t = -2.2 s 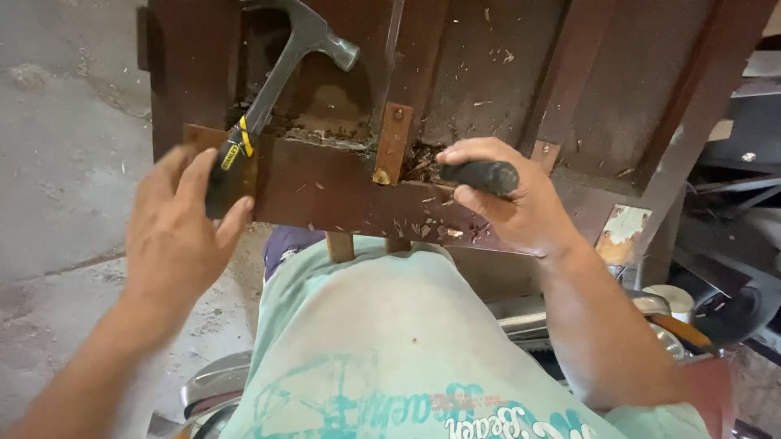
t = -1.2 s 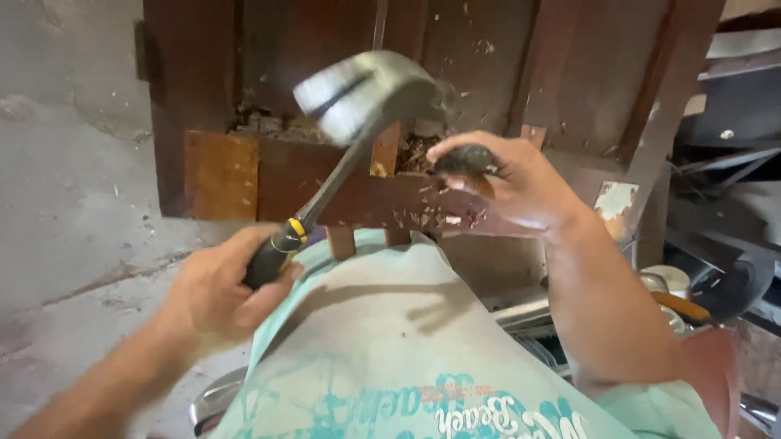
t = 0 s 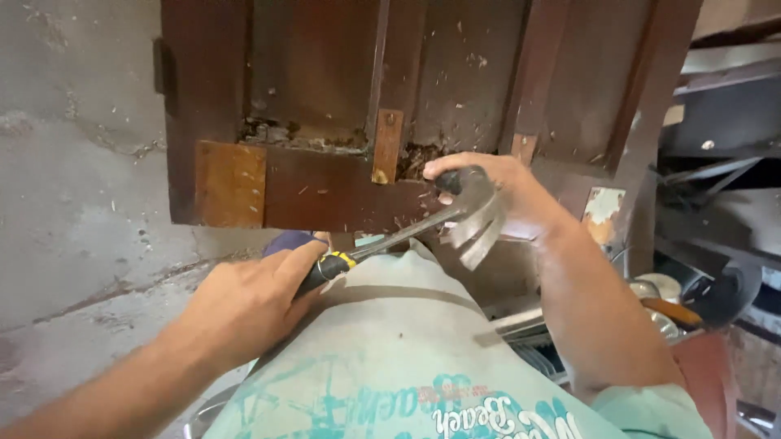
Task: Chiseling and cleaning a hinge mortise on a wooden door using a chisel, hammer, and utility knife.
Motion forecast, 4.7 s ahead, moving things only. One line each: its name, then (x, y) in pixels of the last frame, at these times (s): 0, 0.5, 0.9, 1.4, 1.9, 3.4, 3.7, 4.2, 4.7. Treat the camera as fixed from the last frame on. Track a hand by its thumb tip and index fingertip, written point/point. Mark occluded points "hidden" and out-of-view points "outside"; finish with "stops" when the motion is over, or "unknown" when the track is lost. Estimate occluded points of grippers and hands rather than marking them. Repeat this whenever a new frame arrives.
claw hammer with black and yellow grip: (397, 238) (354, 221) (348, 228) (347, 229) (405, 238) (364, 226) (405, 231) (471, 238) (436, 235)
black-handled chisel: (448, 182) (491, 188) (520, 160) (483, 173) (460, 179) (509, 174) (530, 177) (499, 173) (495, 190)
left hand: (326, 295)/(320, 248) (313, 291)/(309, 255) (303, 303)/(300, 268) (302, 305)/(298, 271) (335, 300)/(330, 259) (317, 300)/(316, 258) (347, 297)/(347, 265) (377, 290)/(380, 246) (360, 294)/(366, 248)
right hand: (448, 223)/(431, 176) (486, 205)/(489, 188) (519, 172)/(535, 148) (477, 189)/(477, 167) (460, 228)/(444, 175) (499, 192)/(497, 168) (498, 187)/(487, 161) (486, 188)/(478, 165) (493, 234)/(505, 233)

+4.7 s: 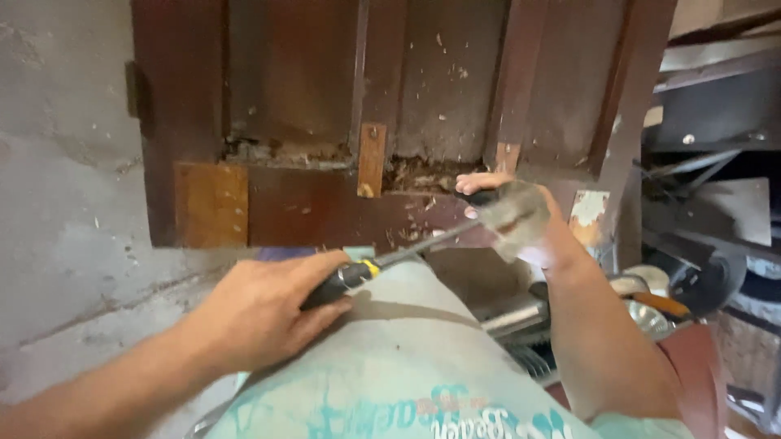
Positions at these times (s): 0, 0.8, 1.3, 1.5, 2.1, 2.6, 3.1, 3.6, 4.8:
claw hammer with black and yellow grip: (421, 246) (361, 230) (368, 237) (377, 242) (384, 248) (384, 250) (471, 262) (451, 250) (442, 256)
black-handled chisel: (480, 196) (502, 192) (499, 198) (503, 200) (500, 220) (497, 228) (495, 198) (491, 188) (486, 194)
left hand: (348, 310)/(352, 262) (319, 304)/(318, 263) (323, 310)/(326, 271) (326, 314)/(328, 277) (327, 317)/(330, 287) (326, 317)/(330, 287) (366, 328)/(373, 281) (356, 327)/(362, 280) (359, 322)/(358, 279)
right hand: (479, 241)/(491, 239) (494, 207)/(494, 180) (486, 216)/(482, 189) (489, 219)/(487, 191) (479, 237)/(479, 212) (477, 241)/(474, 211) (482, 215)/(473, 189) (481, 207)/(472, 181) (505, 194)/(470, 190)

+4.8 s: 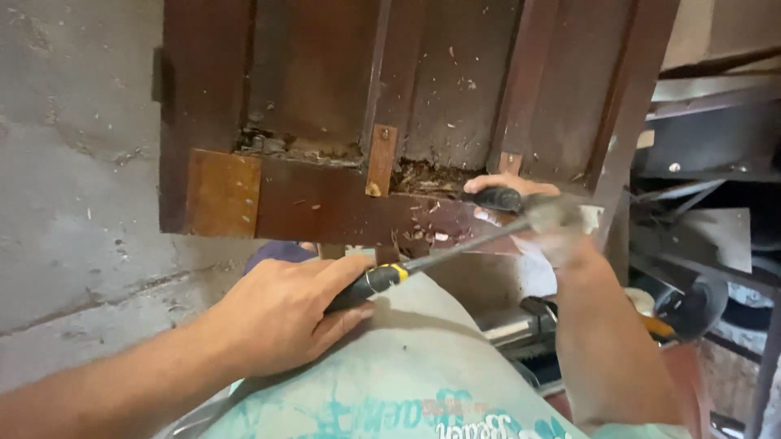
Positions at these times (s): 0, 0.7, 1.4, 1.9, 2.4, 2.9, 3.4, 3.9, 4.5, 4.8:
claw hammer with black and yellow grip: (451, 251) (456, 252) (351, 221) (363, 234) (445, 243) (421, 248) (350, 220) (356, 232) (417, 261) (429, 269)
black-handled chisel: (492, 199) (493, 209) (505, 203) (486, 195) (479, 194) (476, 195) (514, 177) (474, 186) (465, 198) (470, 207)
left hand: (368, 312)/(369, 270) (368, 308)/(375, 259) (305, 293)/(303, 257) (313, 304)/(314, 265) (352, 312)/(357, 264) (353, 300)/(352, 264) (309, 299)/(307, 259) (308, 309)/(310, 268) (346, 311)/(348, 269) (352, 319)/(358, 278)
right hand: (512, 198)/(477, 196) (487, 231)/(472, 199) (497, 220)/(502, 192) (472, 212)/(472, 183) (464, 212)/(458, 185) (481, 221)/(465, 194) (525, 191)/(533, 164) (463, 202)/(462, 178) (455, 210)/(452, 184) (456, 208)/(449, 184)

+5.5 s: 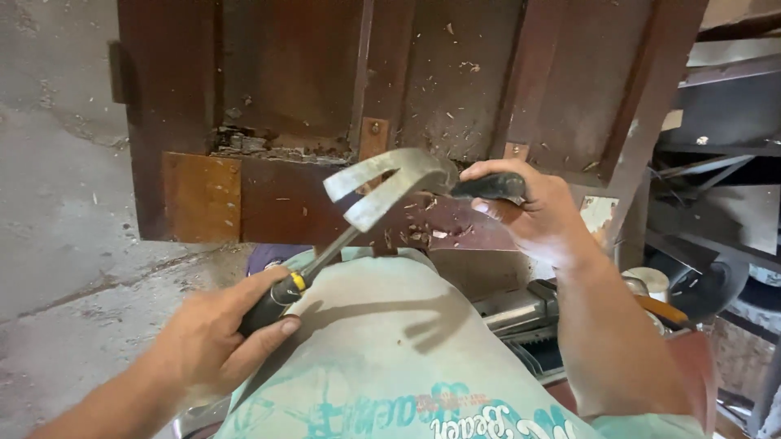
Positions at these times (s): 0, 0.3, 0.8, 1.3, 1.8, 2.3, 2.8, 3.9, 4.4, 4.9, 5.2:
claw hammer with black and yellow grip: (339, 244) (364, 264) (404, 252) (401, 259) (366, 249) (366, 241) (418, 260) (366, 233) (390, 234) (440, 245) (417, 242)
black-handled chisel: (484, 187) (492, 194) (466, 192) (465, 203) (514, 185) (498, 196) (482, 203) (509, 197) (519, 193) (496, 195) (487, 224)
left hand: (289, 327)/(291, 280) (310, 337)/(321, 296) (332, 315)/(335, 265) (325, 324)/(333, 275) (307, 320)/(312, 282) (306, 316)/(309, 269) (335, 322)/(339, 278) (311, 305)/(317, 263) (330, 308)/(339, 269) (369, 294)/(369, 250) (345, 304)/(354, 257)
right hand: (477, 203)/(472, 177) (473, 205)/(456, 182) (463, 231)/(465, 224) (462, 246)/(462, 239) (508, 201)/(507, 173) (485, 217)/(480, 183) (485, 228)/(464, 193) (507, 213)/(505, 181) (498, 214)/(499, 180) (509, 220)/(488, 187) (479, 235)/(500, 250)

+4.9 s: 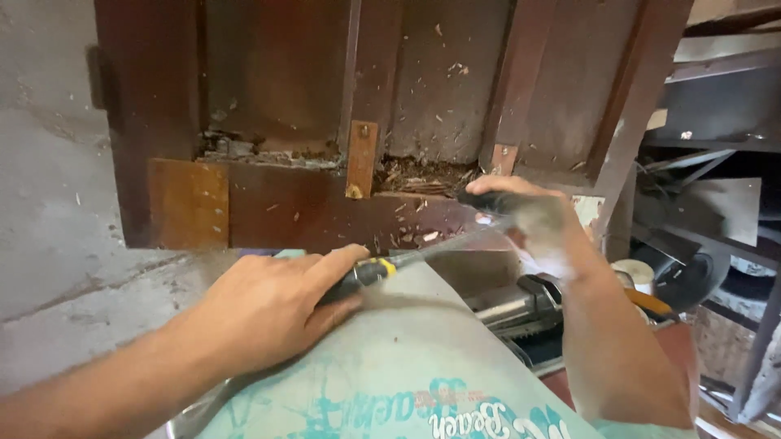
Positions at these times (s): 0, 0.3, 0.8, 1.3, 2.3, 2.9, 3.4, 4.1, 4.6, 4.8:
claw hammer with black and yellow grip: (430, 251) (407, 249) (304, 222) (264, 171) (210, 165) stops
black-handled chisel: (484, 200) (476, 230) (462, 243) (545, 228) (525, 211) stops
left hand: (359, 302)/(359, 257) (336, 313)/(344, 264) (266, 296)/(263, 259) (221, 246)/(203, 208) (429, 196)/(424, 175) (438, 182)/(440, 190) (442, 183)/(449, 184) (420, 168)/(416, 168) (404, 214)/(397, 211) (330, 283)/(308, 284)
right hand: (497, 225)/(476, 193) (468, 241)/(488, 256) (453, 270)/(452, 258) (535, 248)/(564, 222) (506, 210)/(505, 208) stops

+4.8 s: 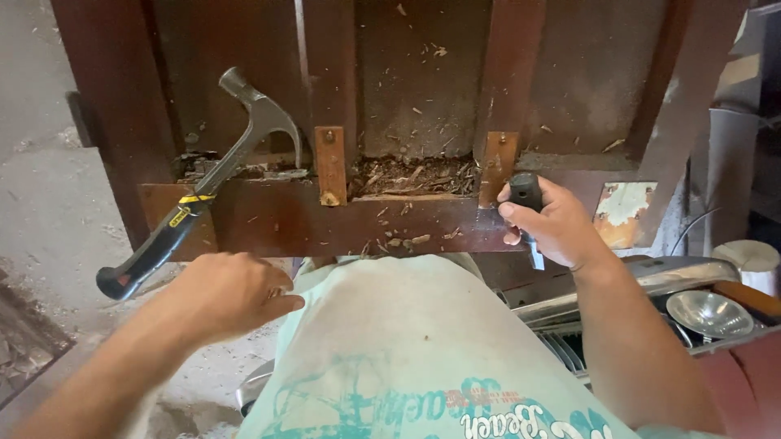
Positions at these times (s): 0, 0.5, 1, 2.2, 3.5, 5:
claw hammer with black and yellow grip: (207, 185) (207, 185) (207, 185) (219, 170) (248, 170) (376, 305)
black-handled chisel: (527, 207) (528, 211) (528, 207) (532, 182) (405, 202) (398, 228)
left hand: (295, 296)/(281, 294) (417, 190)/(399, 181) (405, 161)/(397, 170) (227, 219)/(207, 177) (208, 241)/(178, 219) (249, 405)/(271, 355)
right hand: (504, 213)/(504, 202) (502, 208)/(502, 197) (503, 208)/(503, 197) (560, 158)/(511, 137) (397, 220)/(394, 182) (381, 244)/(368, 217)

